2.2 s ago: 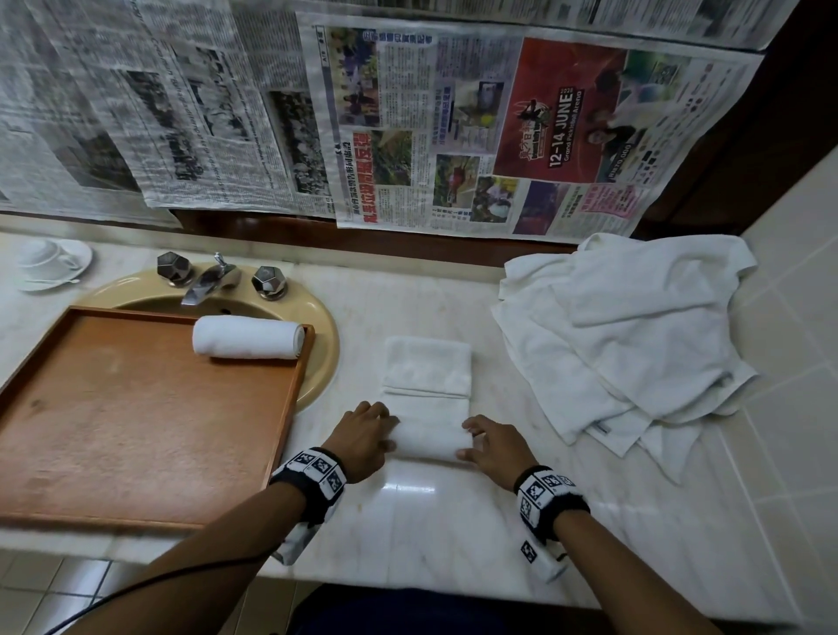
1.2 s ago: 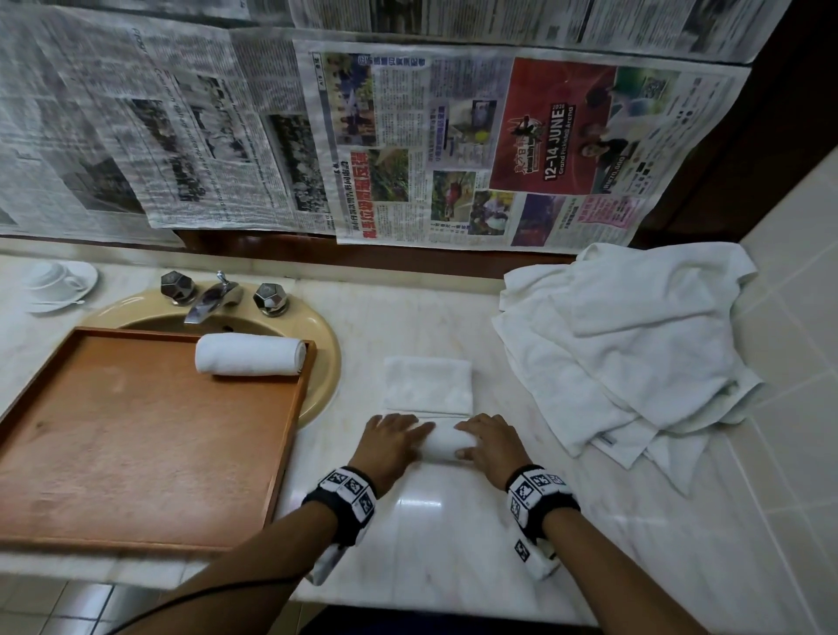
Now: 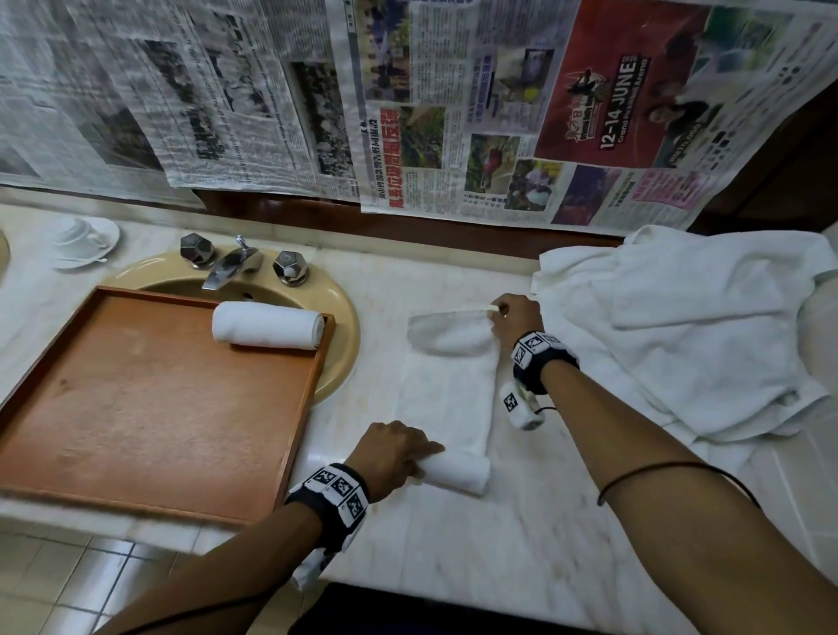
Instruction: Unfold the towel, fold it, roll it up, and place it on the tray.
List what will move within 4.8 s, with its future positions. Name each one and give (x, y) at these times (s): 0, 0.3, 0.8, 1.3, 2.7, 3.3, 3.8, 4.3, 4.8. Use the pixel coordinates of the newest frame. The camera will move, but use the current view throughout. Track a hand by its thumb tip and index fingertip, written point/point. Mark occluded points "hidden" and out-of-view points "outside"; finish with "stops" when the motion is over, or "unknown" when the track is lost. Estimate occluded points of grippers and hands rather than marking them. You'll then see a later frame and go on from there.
white hand towel: (449, 412) (450, 407) (451, 396) (450, 393) (442, 398) (441, 433) (442, 418) (448, 407) (450, 404)
left hand: (414, 466)/(441, 447) (417, 459)/(441, 441) (433, 426)/(442, 410) (407, 459)/(427, 424) (421, 425)/(417, 411) (402, 458)/(413, 422) (413, 422)/(402, 394) (417, 416)/(416, 398) (431, 397)/(415, 376)
right hand: (494, 314)/(491, 313) (492, 332)/(493, 328) (463, 466)/(463, 429) (473, 464)/(465, 422) (467, 452)/(469, 415) (465, 460)/(486, 436) (464, 450)/(475, 422) (465, 422)/(479, 401) (469, 401)/(481, 397)

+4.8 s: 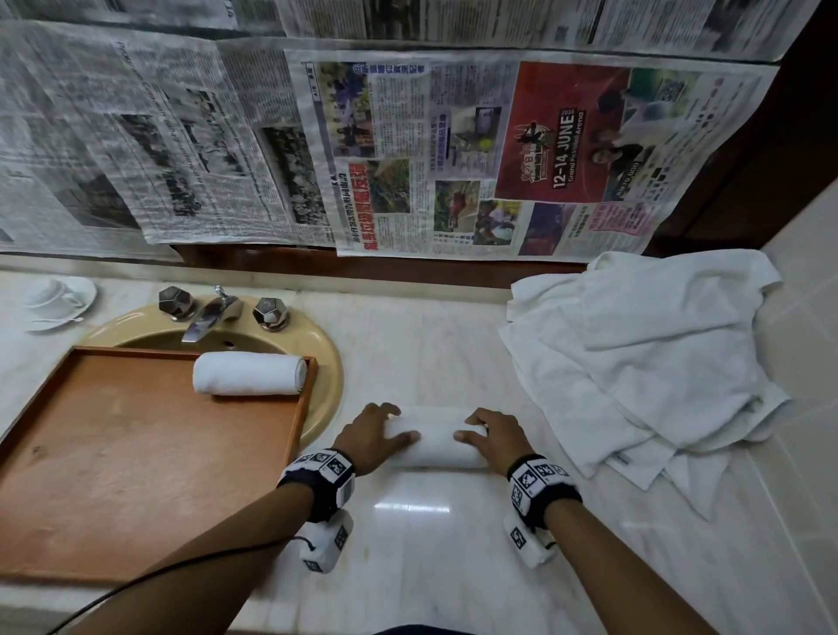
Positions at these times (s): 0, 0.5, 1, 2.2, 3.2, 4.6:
left hand: (416, 434)/(400, 412) (412, 428)/(396, 399) (427, 454)/(419, 416) (431, 468)/(446, 413) unknown
right hand: (454, 434)/(466, 428) (449, 444)/(448, 411) (449, 441)/(446, 413) (459, 460)/(459, 428) unknown

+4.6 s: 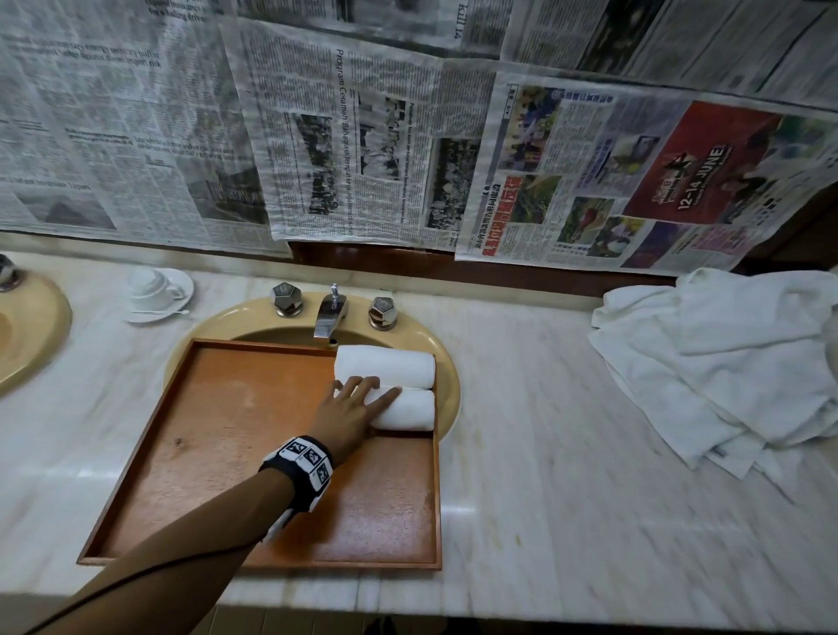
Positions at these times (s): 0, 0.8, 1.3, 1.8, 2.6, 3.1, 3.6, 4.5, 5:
white hand towel: (753, 340) (753, 340) (753, 340) (753, 340) (753, 340) hidden hidden outside outside

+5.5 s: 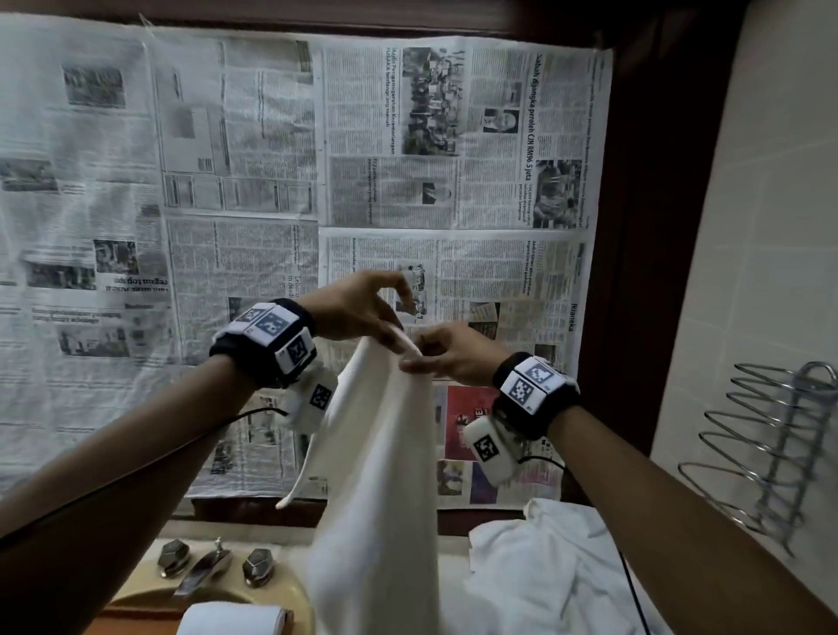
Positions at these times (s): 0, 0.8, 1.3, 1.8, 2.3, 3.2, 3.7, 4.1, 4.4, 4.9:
white hand towel: (377, 491) (386, 467) (408, 459) (428, 468) (419, 463) (416, 467) (414, 472) (418, 475) (410, 475) (402, 465)
left hand: (406, 351)/(408, 313) (375, 362)/(368, 326) (403, 354)/(393, 336) (364, 356)/(377, 361) (376, 316)/(387, 326) (414, 318)/(411, 301) (432, 308)/(428, 300) (422, 317)/(424, 306) (418, 313)/(417, 311) (405, 332)/(404, 320)
right hand: (400, 366)/(404, 362) (430, 318)/(429, 321) (442, 296)/(445, 290) (520, 297)/(488, 303) (488, 302)/(464, 307) (434, 318)/(438, 309) (442, 319)/(447, 305) (446, 329)/(446, 306) (433, 338)/(437, 312) (426, 329)/(440, 324)

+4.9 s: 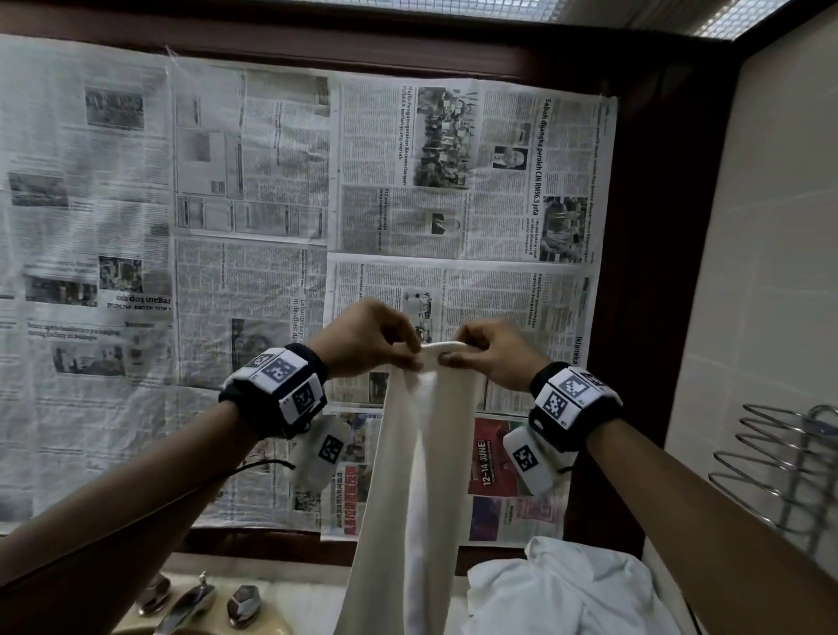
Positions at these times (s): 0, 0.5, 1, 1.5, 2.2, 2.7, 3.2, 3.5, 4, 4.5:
white hand towel: (412, 504) (400, 475) (423, 468) (459, 536) outside outside outside outside outside outside
left hand: (419, 364)/(418, 352) (392, 296)/(401, 289) (385, 283)/(393, 275) (398, 288)/(402, 269) (398, 522)/(409, 506) outside (372, 555)/(385, 546) (373, 555)/(382, 549) outside outside
right hand: (440, 362)/(452, 356) (461, 315)/(480, 308) (473, 291)/(496, 289) (533, 279)/(536, 294) (536, 518)/(540, 533) outside (447, 555)/(450, 561) (441, 555)/(444, 555) outside outside

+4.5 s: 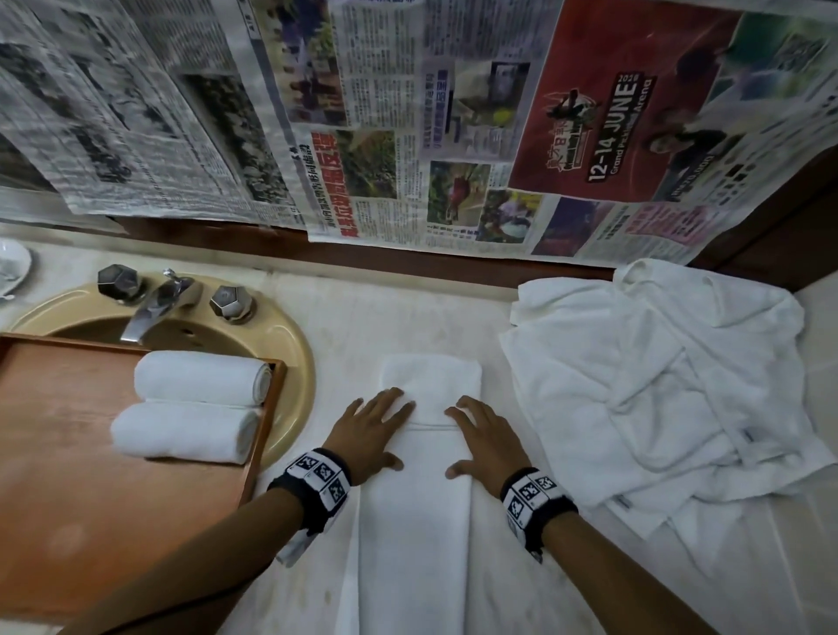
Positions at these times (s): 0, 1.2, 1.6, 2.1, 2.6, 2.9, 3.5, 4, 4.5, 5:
white hand towel: (416, 504) (413, 454) (413, 460) (409, 467) stops
left hand: (404, 461)/(411, 397) (404, 397)/(403, 362) (398, 387)/(392, 353) (403, 446)/(401, 405) (396, 511)/(402, 466) (392, 533)/(398, 485) (365, 592)/(365, 536) outside/(335, 599) outside outside
right hand: (445, 471)/(448, 407) (438, 396)/(455, 366) (448, 391)/(463, 360) (429, 455)/(442, 417) (427, 512)/(437, 472) (424, 537)/(430, 493) (432, 605)/(452, 553) outside/(455, 621) outside outside

